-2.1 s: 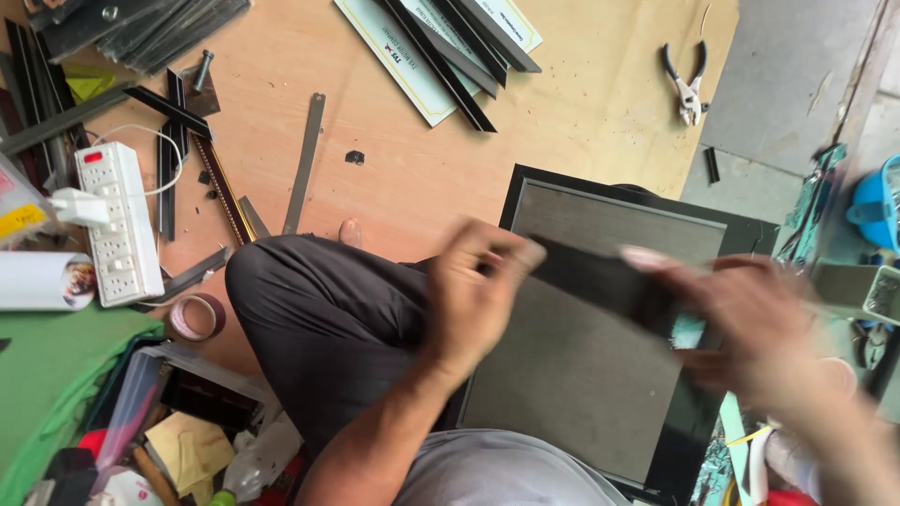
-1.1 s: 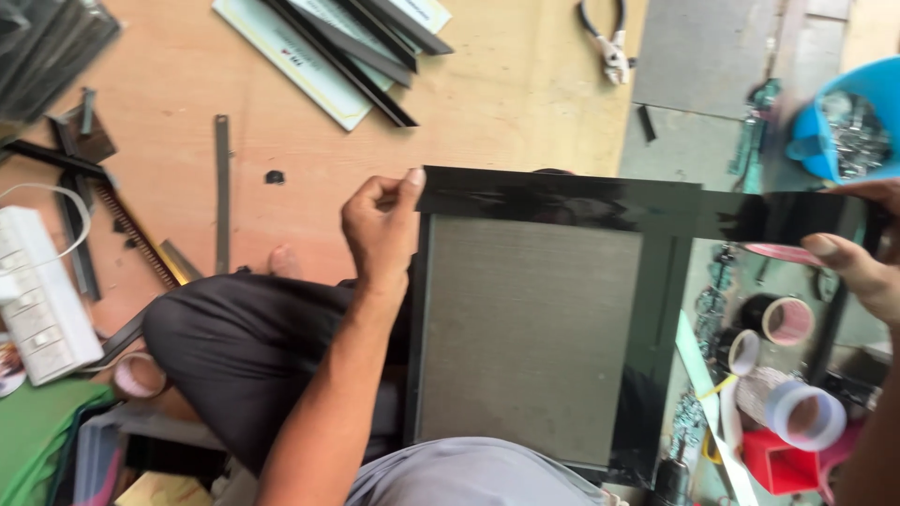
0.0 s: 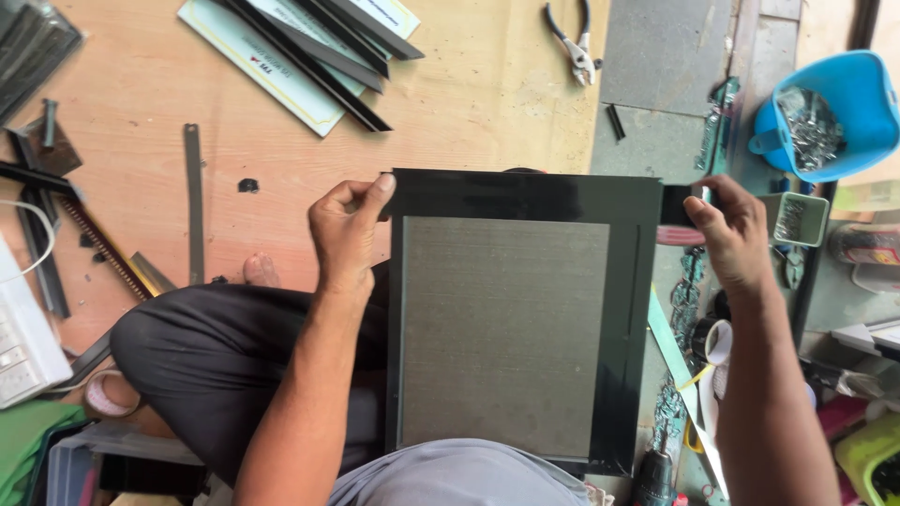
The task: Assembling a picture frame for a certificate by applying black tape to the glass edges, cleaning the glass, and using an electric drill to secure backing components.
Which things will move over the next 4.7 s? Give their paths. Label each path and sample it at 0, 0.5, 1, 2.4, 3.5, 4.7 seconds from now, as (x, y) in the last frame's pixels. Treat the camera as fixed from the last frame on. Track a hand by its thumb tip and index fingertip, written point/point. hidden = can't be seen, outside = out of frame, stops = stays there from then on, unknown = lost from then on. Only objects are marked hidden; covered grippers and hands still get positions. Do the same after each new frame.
black-edged picture frame: (517, 326) (517, 319) (520, 308) (507, 304) (510, 324) (445, 326)
wide black tape roll: (692, 214) (662, 216) (651, 213) stops
left hand: (391, 180)/(389, 197) (383, 173)/(386, 197) (388, 169)/(386, 190) (360, 186)/(390, 161) (406, 191)/(397, 183) (604, 213)/(584, 177)
right hand: (691, 208)/(691, 205) (670, 192)/(663, 189) (528, 257)/(616, 181) (381, 376)/(363, 308) (649, 137)/(695, 103) (588, 327)/(603, 329)

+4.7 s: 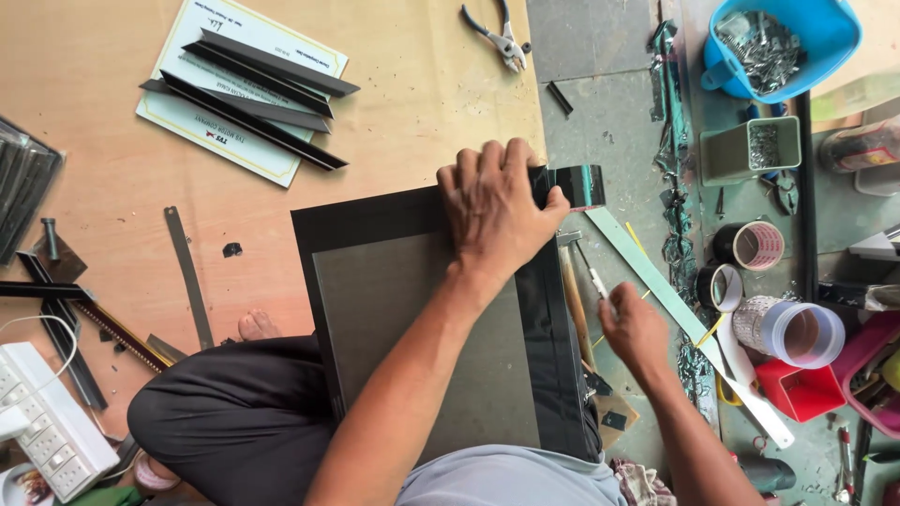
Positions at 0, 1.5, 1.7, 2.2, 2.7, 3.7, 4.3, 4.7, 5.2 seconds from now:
black-edged picture frame: (443, 342) (503, 319) (502, 315) (509, 315) (510, 317) (478, 309) (488, 276) (494, 322) (440, 320)
wide black tape roll: (577, 186) (699, 158) (703, 156) (707, 152) (708, 152) (572, 91) (425, 252) (172, 299) (241, 264)
white utility knife: (596, 281) (641, 240) (636, 237) (619, 219) (613, 235) hidden hidden hidden hidden
left hand: (558, 193)/(527, 164) (631, 165)/(633, 166) (634, 167)/(634, 162) (638, 165)/(637, 159) (638, 166)/(637, 160) (524, 136)/(527, 118) (406, 270)/(405, 249) (210, 302)/(157, 274) (279, 266)/(310, 246)
right hand: (599, 303)/(616, 301) (637, 268)/(656, 233) (627, 265)/(646, 230) (609, 245)/(623, 209) (607, 258)/(611, 224) (610, 220)/(596, 244) (585, 187)/(601, 160) (611, 294)/(624, 286) (423, 228)/(423, 184)

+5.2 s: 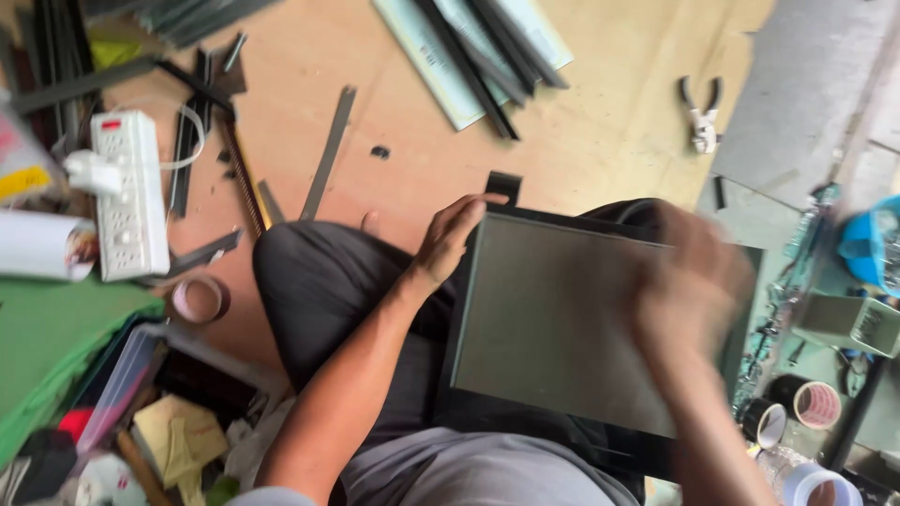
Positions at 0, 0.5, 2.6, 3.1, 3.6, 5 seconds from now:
black-edged picture frame: (593, 335) (589, 343) (595, 351) (601, 353) (592, 352) (595, 343)
wide black tape roll: (502, 190) (504, 193) hidden hidden (872, 320) (779, 284)
left hand: (479, 204)/(503, 203) (484, 215)/(497, 224) (452, 224)/(450, 235) (464, 219)/(461, 236) (464, 226)/(461, 234) (466, 218)/(465, 228)
right hand: (630, 252)/(664, 218) (744, 217)/(759, 199) unknown

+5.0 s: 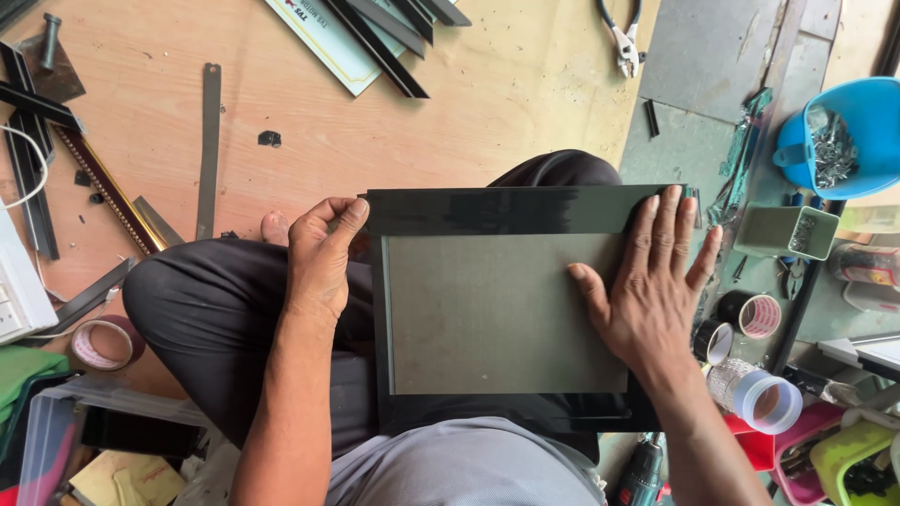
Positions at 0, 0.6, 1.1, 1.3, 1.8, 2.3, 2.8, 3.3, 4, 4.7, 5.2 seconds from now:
black-edged picture frame: (523, 312) (523, 309) (527, 309) (529, 308) (530, 304) (523, 317) (537, 309) (509, 314) (514, 314) (524, 308) (503, 311)
checked cleaning cloth: hidden hidden hidden hidden hidden hidden (624, 505) (624, 505) outside (433, 313) (478, 306)
left hand: (363, 201)/(365, 211) (363, 203)/(367, 208) (360, 205)/(369, 210) (363, 205)/(368, 212) (365, 207)/(367, 199) (357, 202)/(379, 186) (412, 215)/(399, 203) (383, 209)/(373, 195) (361, 201)/(390, 196) (347, 212)/(401, 197) (346, 215)/(393, 195)
right hand: (574, 263)/(659, 197) (374, 294)/(420, 197) (344, 311)/(369, 218) (353, 343)/(365, 258) (375, 404)/(356, 338) (324, 227)/(344, 141) (652, 140)/(705, 98) (754, 240)/(793, 221) outside (497, 276)/(480, 266) (411, 267)/(420, 214)

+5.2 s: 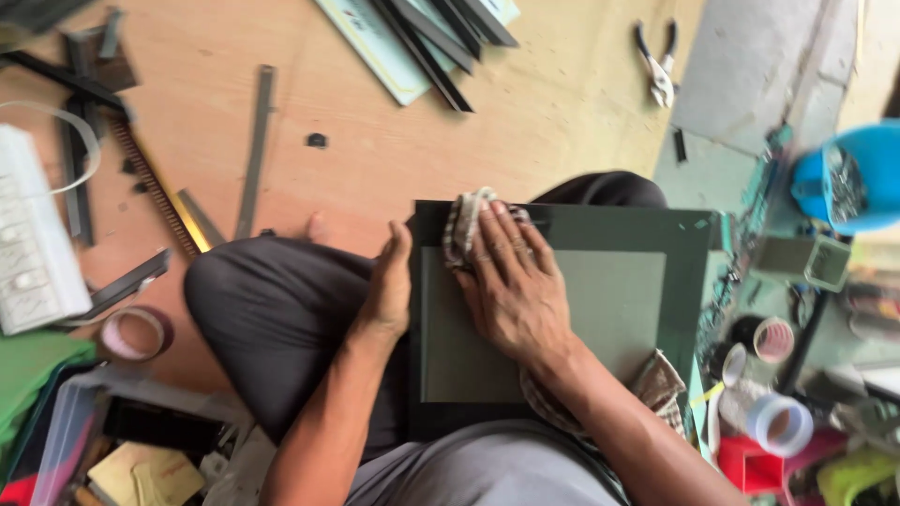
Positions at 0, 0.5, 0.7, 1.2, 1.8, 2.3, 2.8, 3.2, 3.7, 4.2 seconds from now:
black-edged picture frame: (555, 320) (552, 319) (553, 315) (541, 316) (578, 317) (572, 323) (541, 337) (519, 348) (599, 331) (608, 338)
white utility knife: (773, 350) (773, 350) (773, 350) (773, 350) (773, 350) (773, 350) (773, 350) (773, 350) (773, 350) (806, 358)
checked cleaning cloth: (541, 316) (677, 325) (683, 332) (671, 384) (538, 410) (497, 333) (676, 374) (636, 490) (675, 470) (675, 470)
left hand: (403, 220)/(445, 201) (451, 231)/(462, 217) (453, 231)/(463, 214) (446, 236)/(457, 215) (435, 233)/(447, 213) (392, 231)/(446, 212) (440, 247)/(449, 227) (477, 249)/(452, 204) (735, 241)/(732, 210) (747, 210)/(737, 198)
right hand: (464, 274)/(476, 222) (645, 257)/(683, 218) (653, 276)/(693, 234) (650, 401)/(671, 363) (535, 459)/(503, 431) (445, 291)/(441, 236) (669, 307)/(713, 262) (666, 480)/(675, 449) (642, 352)/(641, 383) (652, 360)/(650, 366)

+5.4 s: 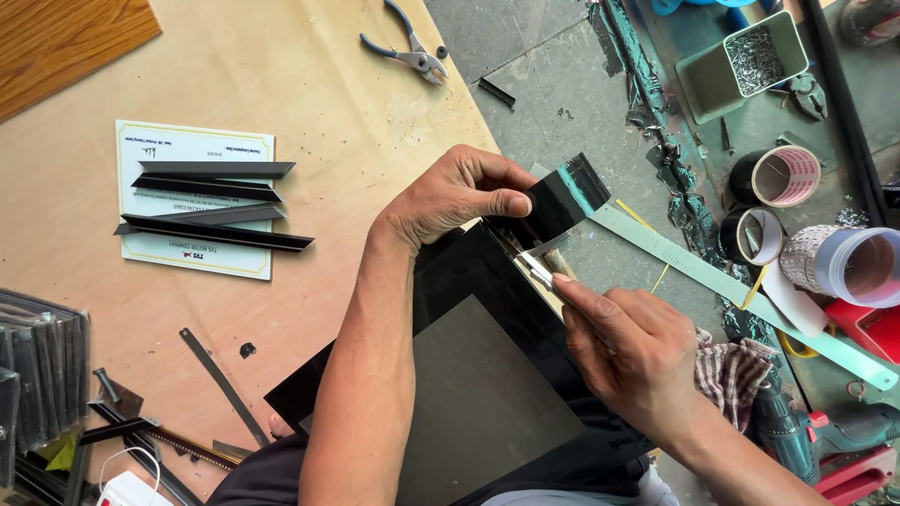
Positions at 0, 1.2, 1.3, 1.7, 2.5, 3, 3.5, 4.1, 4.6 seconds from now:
black-edged picture frame: (457, 394) (443, 402) (439, 402) (436, 353) (425, 314) (444, 338) (400, 360) (320, 450) (320, 450)
wide black tape roll: (562, 198) (496, 111) (462, 96) (428, 287) (394, 320) (236, 351) (249, 333) (232, 352) (269, 389)
white utility knife: (544, 277) (530, 295) hidden hidden hidden hidden hidden hidden hidden
left hand: (527, 207)/(541, 190) (472, 135)/(482, 118) (431, 134)/(440, 111) (395, 337)/(393, 312) (371, 368)/(377, 348) (241, 366)/(213, 355) (279, 361)/(276, 351) (263, 378)/(255, 369) (275, 462)/(221, 472)
right hand: (569, 311)/(558, 275) (566, 304)/(562, 258) (521, 280)/(514, 235) (552, 232)/(544, 229) (519, 275)/(523, 213) (521, 280)/(519, 242) (229, 285)/(213, 242) (406, 169)/(396, 136) (331, 411)/(270, 401)

